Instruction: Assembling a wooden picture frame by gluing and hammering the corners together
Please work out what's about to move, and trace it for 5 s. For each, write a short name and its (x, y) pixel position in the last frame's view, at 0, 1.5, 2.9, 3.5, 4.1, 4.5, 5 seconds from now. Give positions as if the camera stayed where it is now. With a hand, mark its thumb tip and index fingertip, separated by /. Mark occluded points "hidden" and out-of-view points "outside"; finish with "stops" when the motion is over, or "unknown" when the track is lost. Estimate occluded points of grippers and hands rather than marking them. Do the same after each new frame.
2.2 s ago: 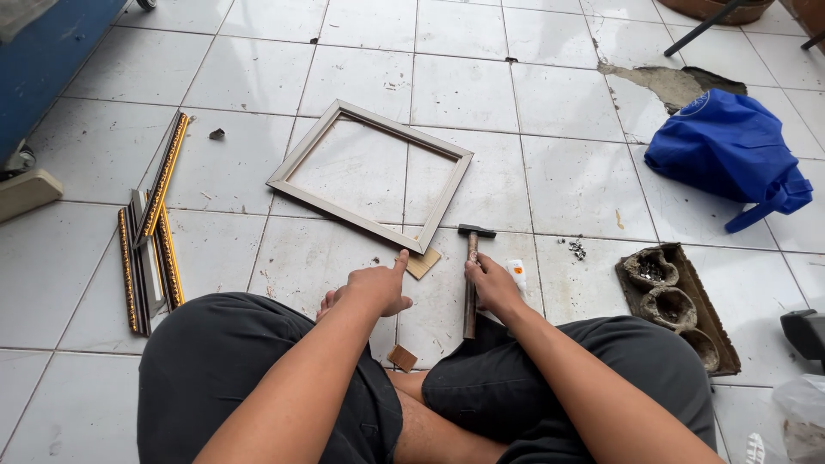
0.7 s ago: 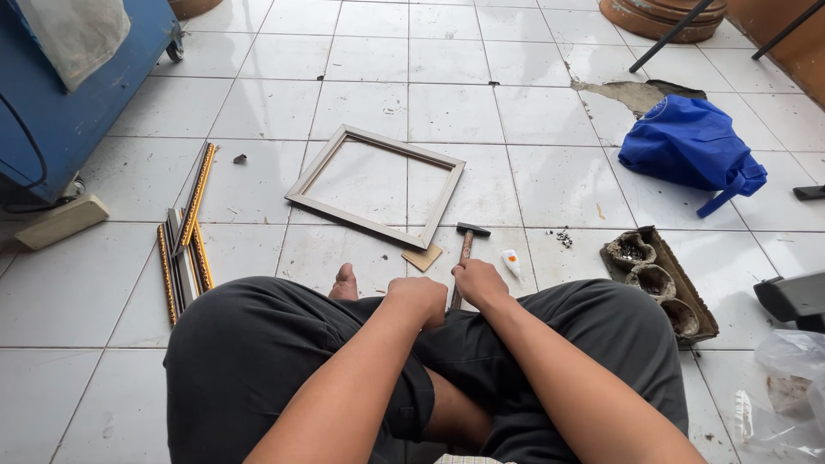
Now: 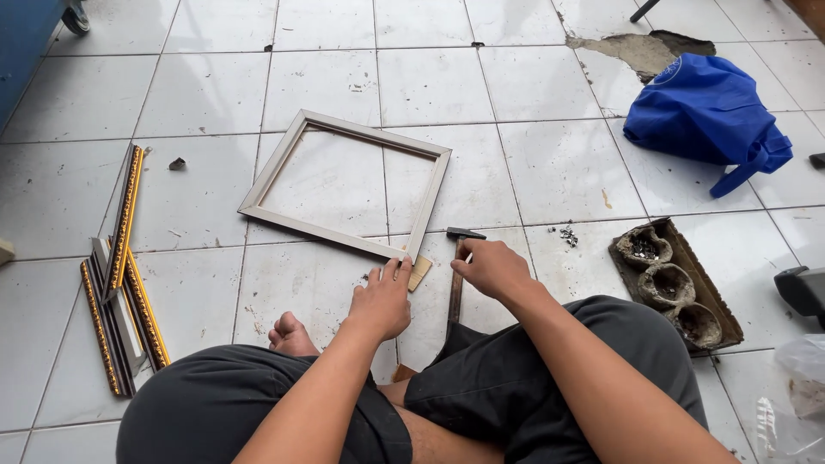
small white glue bottle: hidden (726, 276) (711, 305) stops
left hand: (402, 304)/(404, 264) (395, 314)/(392, 268) (395, 318)/(389, 270) (395, 314)/(386, 266) (402, 313)/(393, 267) stops
right hand: (462, 267)/(465, 266) (742, 258)/(751, 267) (730, 264)/(738, 291) (570, 227)/(560, 225) (557, 230)/(554, 229) (478, 195)/(482, 194) (421, 256)/(416, 250)

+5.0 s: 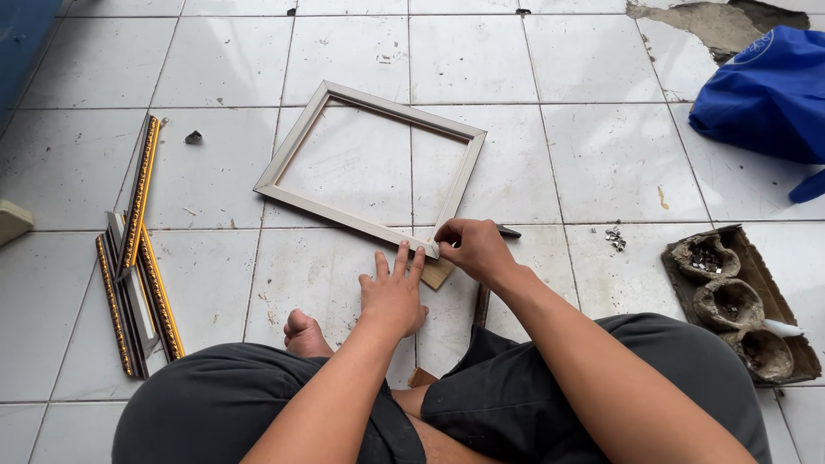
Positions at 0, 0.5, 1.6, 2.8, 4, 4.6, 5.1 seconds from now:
hammer with wooden handle: (485, 284) (485, 284) (485, 284) (498, 261) (488, 271) stops
left hand: (421, 308)/(417, 251) (425, 309)/(428, 253) (426, 312)/(432, 256) stops
right hand: (444, 247)/(439, 239) (435, 246)/(430, 240) (442, 243)/(437, 228) (475, 262)/(459, 231) (465, 264)/(441, 235) (460, 269)/(435, 238) (463, 262)/(441, 229)

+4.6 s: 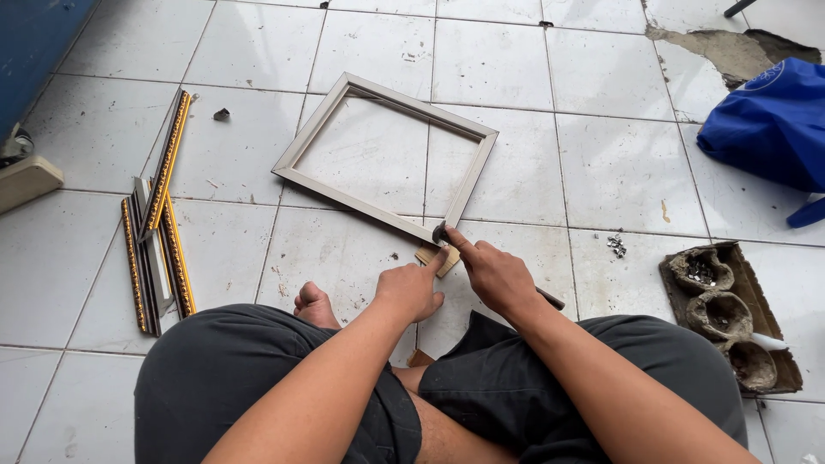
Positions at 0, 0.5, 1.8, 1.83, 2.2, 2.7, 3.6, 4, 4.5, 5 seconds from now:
hammer with wooden handle: (490, 264) (492, 261) (490, 262) (490, 259) (491, 263) (487, 257) (478, 247) (484, 246) (471, 249) (472, 254)
right hand: (468, 256)/(448, 225) (472, 250)/(454, 216) (470, 252)/(451, 218) (471, 251)/(453, 216) (470, 253)/(452, 219) (468, 250)/(452, 214) (479, 257)/(476, 241) (484, 259)/(485, 259) (473, 258)/(476, 255) (475, 260)/(482, 264)

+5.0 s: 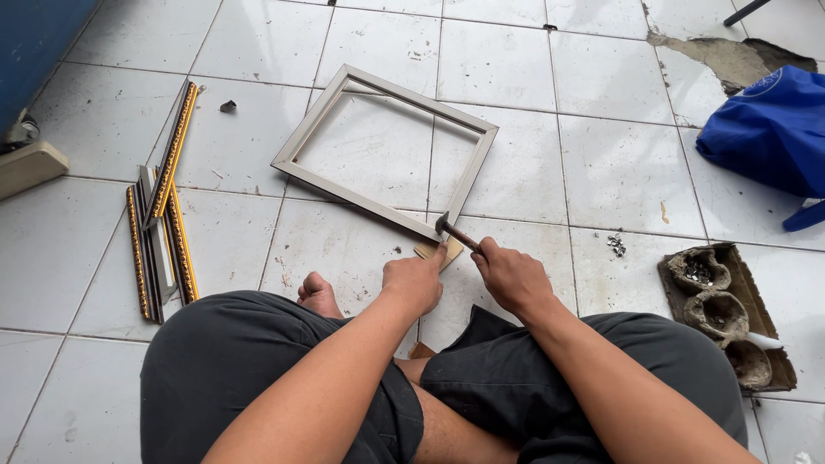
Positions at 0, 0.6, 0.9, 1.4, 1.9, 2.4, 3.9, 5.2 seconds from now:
wooden picture frame: (385, 153) (385, 153) (385, 153) (385, 153) (385, 153) (385, 153) (385, 153) (407, 167)
hammer with wooden handle: (477, 247) (476, 249) (481, 237) (477, 252) (476, 251) (475, 249) (475, 243) (517, 216)
left hand: (436, 281)/(439, 246) (436, 283)/(438, 246) (434, 284)/(438, 247) (434, 284)/(439, 247) (434, 284)/(438, 247) (433, 282)/(439, 245) (435, 283)/(439, 246) (444, 245)/(447, 229)
right hand: (480, 254)/(486, 258) (477, 256)/(486, 262) (478, 244)/(487, 253) (476, 258)/(486, 264) (476, 258)/(487, 266) (475, 255)/(487, 264) (474, 257)/(486, 262) (473, 229)/(469, 246)

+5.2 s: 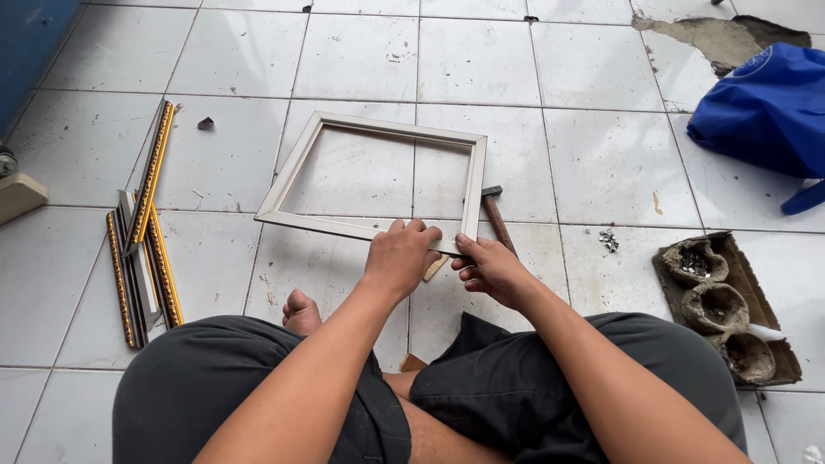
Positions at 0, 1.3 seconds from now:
wooden picture frame: (376, 182) (446, 124)
left hand: (432, 253)/(434, 236) (438, 225)/(438, 206)
right hand: (458, 235)/(457, 252) (475, 214)/(475, 226)

